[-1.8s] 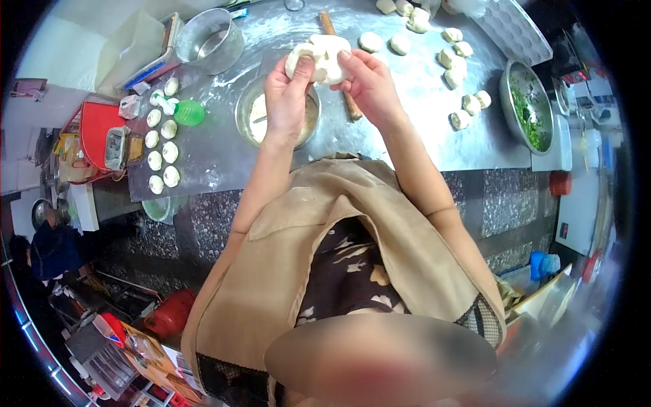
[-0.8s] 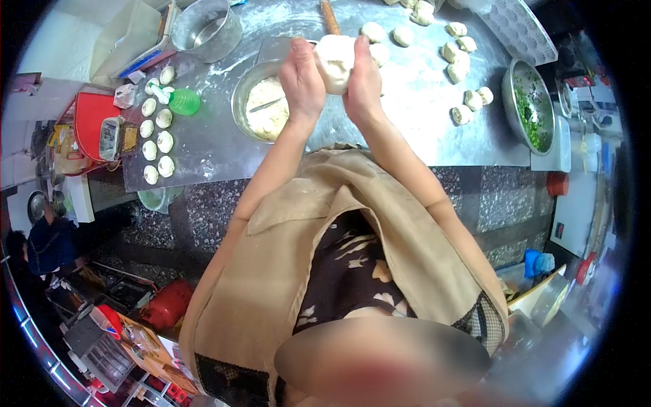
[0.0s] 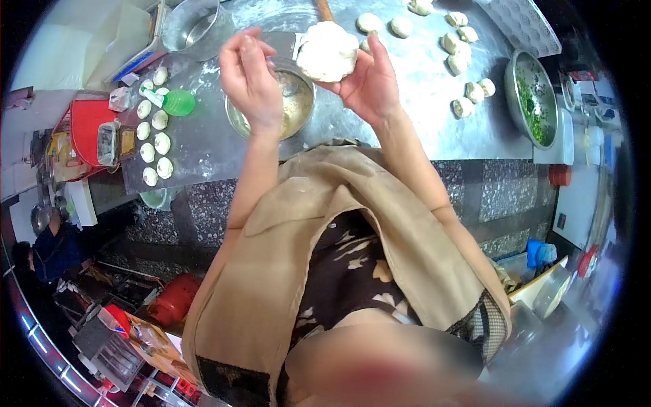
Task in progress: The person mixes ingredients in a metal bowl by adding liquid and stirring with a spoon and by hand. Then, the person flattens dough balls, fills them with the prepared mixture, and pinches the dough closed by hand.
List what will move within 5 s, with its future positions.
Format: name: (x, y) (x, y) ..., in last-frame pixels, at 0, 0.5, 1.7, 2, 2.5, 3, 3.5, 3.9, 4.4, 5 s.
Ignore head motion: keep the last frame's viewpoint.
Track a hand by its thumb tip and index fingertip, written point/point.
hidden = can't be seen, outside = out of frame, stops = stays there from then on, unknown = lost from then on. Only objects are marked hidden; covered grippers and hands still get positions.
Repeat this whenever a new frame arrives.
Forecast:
white dough piece (bun): (328, 52) (327, 59) (326, 55) (315, 50) (304, 50) (291, 61) (288, 61) (291, 59) (211, 82) (222, 121)
metal spoon: (256, 106) (256, 106) (256, 106) (256, 106) (256, 106) (256, 106) (256, 106) (256, 106) (256, 106) (273, 94)
left hand: (249, 44)/(263, 33) (284, 35)/(317, 36) (321, 40)/(321, 27) (312, 40)/(299, 20) (303, 44)/(293, 30) (293, 61)/(286, 51) (292, 60)/(286, 49) (296, 55)/(290, 46) (213, 73)/(204, 64) (216, 117)/(217, 109)
right hand: (377, 33)/(324, 36) (344, 47)/(330, 48) (337, 51)/(329, 47) (334, 39)/(329, 33) (317, 39)/(317, 31) (300, 54)/(310, 51) (301, 54)/(304, 51) (306, 52)/(313, 49) (246, 59)/(249, 47) (268, 96)/(273, 91)

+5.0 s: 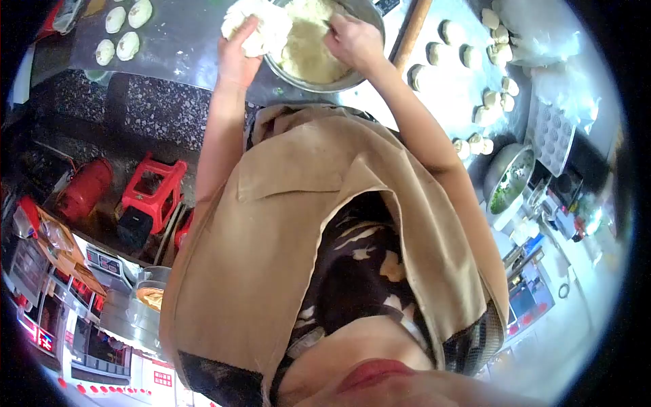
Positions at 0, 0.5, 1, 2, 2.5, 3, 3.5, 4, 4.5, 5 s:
white dough piece (bun): (255, 27) (255, 26) (258, 18) (312, 23) (334, 50) (336, 52) (334, 49) (327, 56) (342, 45) (354, 41)
metal spoon: (332, 32) (316, 73) (323, 66) (320, 24) (319, 4) stops
left hand: (252, 19)/(256, 8) (259, 21)/(260, 8) (262, 15)/(266, 2) (297, 2)/(329, 4) (355, 47)/(358, 35) (356, 53)/(359, 46) (351, 47)/(356, 41) (343, 53)/(355, 35) (348, 47)/(351, 28) (364, 43)/(369, 19)
right hand: (327, 33)/(335, 30) (324, 77)/(321, 76) (341, 62)/(334, 65) (387, 71)/(396, 54) (371, 63)/(371, 53) (376, 63)/(380, 54) (369, 61)/(369, 54) (366, 67)/(365, 56) (378, 61)/(382, 53) (392, 68)/(395, 61)

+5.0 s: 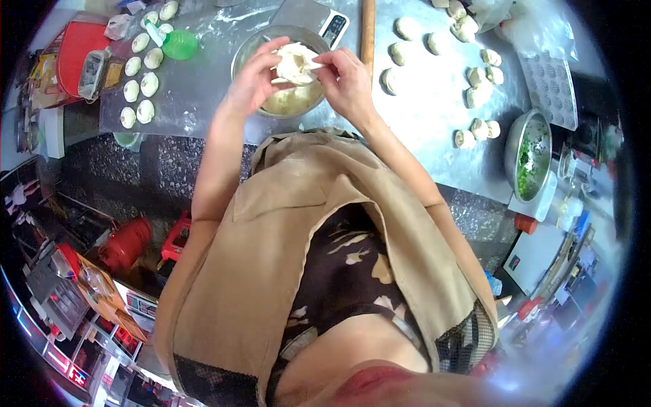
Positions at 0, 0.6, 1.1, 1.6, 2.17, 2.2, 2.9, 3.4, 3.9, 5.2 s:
white dough piece (bun): (294, 64) (298, 63) (293, 53) (309, 68) (370, 71) (373, 73) (431, 66) stops
white dough piece (bun): (476, 77) (476, 77) (476, 77) (476, 77) (476, 77) (476, 77) (476, 77) (479, 78) (487, 83) (393, 54)
left hand: (287, 60)/(293, 42) (285, 63)/(299, 42) (256, 44)/(272, 34) (299, 50)/(320, 49) (365, 52)/(381, 60) (368, 53)/(383, 61) (426, 63)/(425, 63) (450, 71)/(458, 55) (443, 66)/(437, 52) (439, 72)/(434, 35)
right hand: (320, 71)/(318, 64) (316, 64)/(313, 56) (315, 57)/(314, 46) (326, 71)/(325, 60) (383, 75)/(385, 70) (386, 76)/(387, 71) (435, 66)/(437, 64) (488, 75)/(495, 73) (495, 85)/(498, 78) (412, 89)/(417, 56)

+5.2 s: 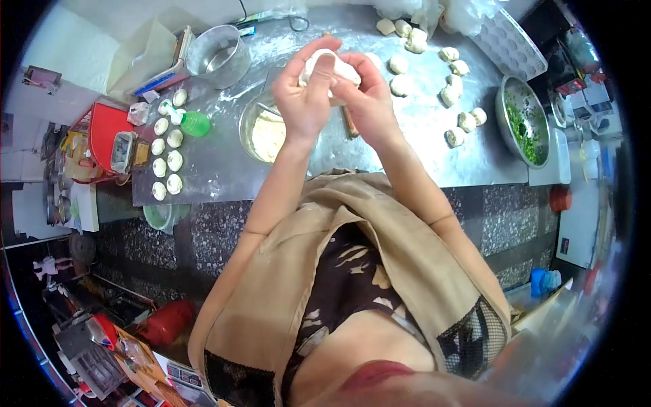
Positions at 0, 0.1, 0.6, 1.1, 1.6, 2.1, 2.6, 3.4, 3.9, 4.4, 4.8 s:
white dough piece (bun): (330, 71) (327, 70) (329, 76) (323, 66) (328, 68) (322, 64) (326, 78) (319, 71) (319, 83) (310, 87) (300, 89)
left hand: (335, 57)/(328, 40) (326, 51)/(323, 36) (331, 78)/(319, 43) (313, 53)/(314, 39) (323, 67)/(332, 40) (313, 53)/(312, 41) (322, 70)/(322, 59) (313, 68)/(309, 55) (317, 71)/(314, 59) (310, 69)/(307, 58) (292, 81)/(292, 72)
right hand: (333, 78)/(333, 60) (334, 75)/(331, 58) (346, 68)/(333, 45) (333, 64)/(327, 51) (340, 60)/(336, 50) (339, 59)/(337, 52) (341, 68)/(340, 56) (336, 65)/(335, 58) (327, 74)/(332, 68) (324, 79)/(320, 73) (313, 82)/(312, 84)

